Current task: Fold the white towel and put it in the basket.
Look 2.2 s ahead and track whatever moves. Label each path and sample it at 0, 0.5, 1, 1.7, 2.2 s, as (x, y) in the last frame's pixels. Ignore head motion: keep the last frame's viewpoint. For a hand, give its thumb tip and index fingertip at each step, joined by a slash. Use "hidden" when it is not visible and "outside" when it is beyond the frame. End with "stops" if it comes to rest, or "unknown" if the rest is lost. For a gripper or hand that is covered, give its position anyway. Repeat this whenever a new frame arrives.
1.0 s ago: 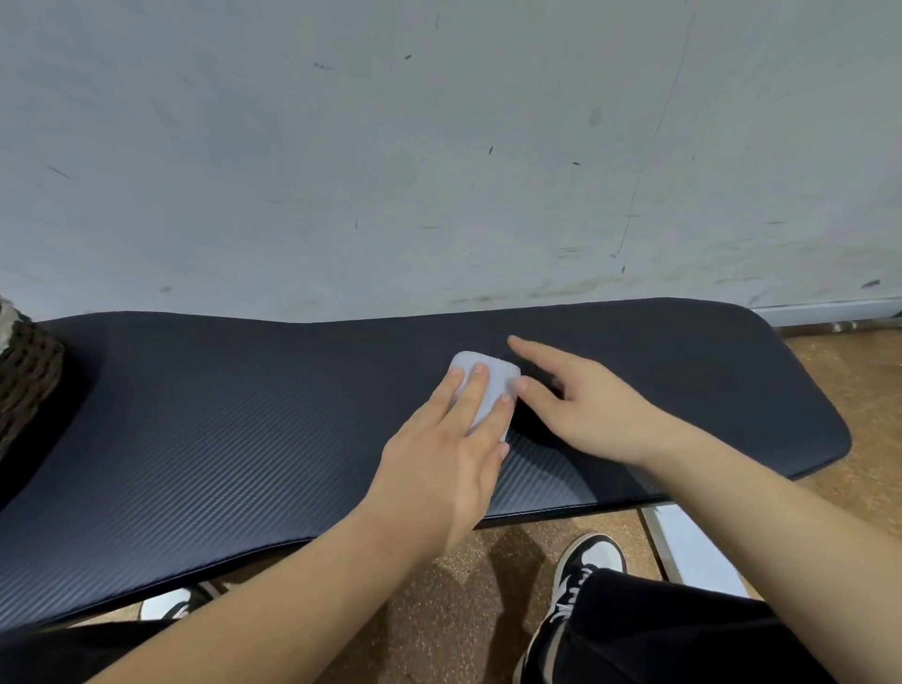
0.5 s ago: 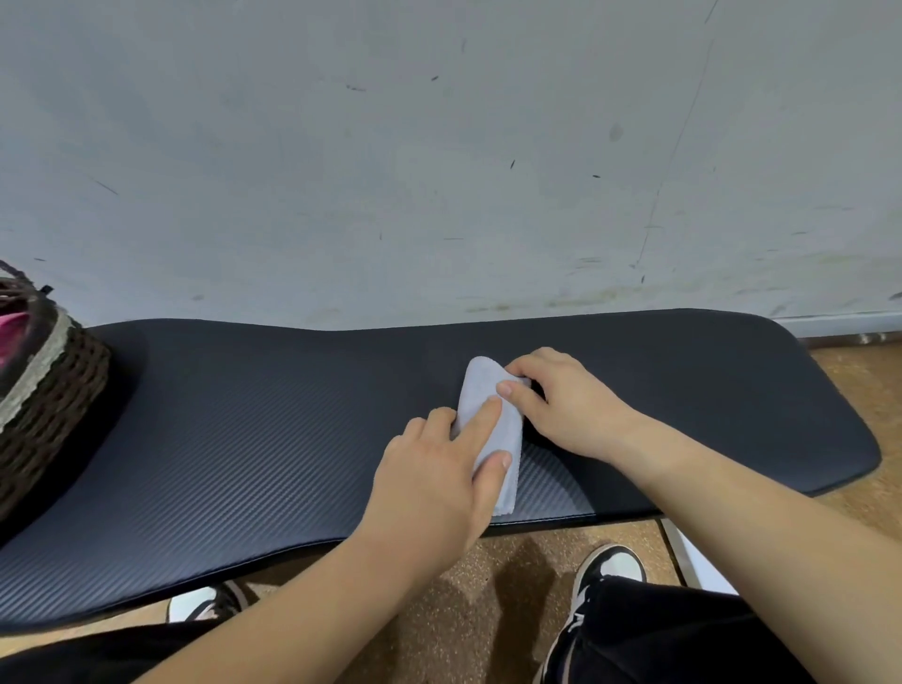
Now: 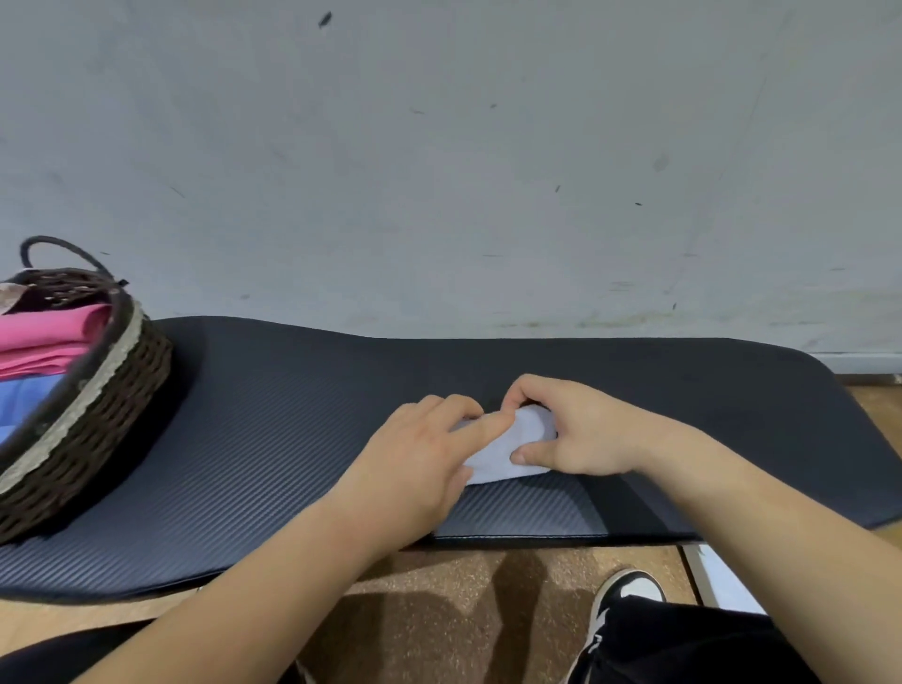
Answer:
folded white towel: (500, 446) (290, 430) outside outside outside
left hand: (467, 469)/(506, 411) (257, 456)/(234, 393) outside outside outside/(3, 372)
right hand: (517, 456)/(509, 420) (329, 462)/(329, 409) outside outside outside

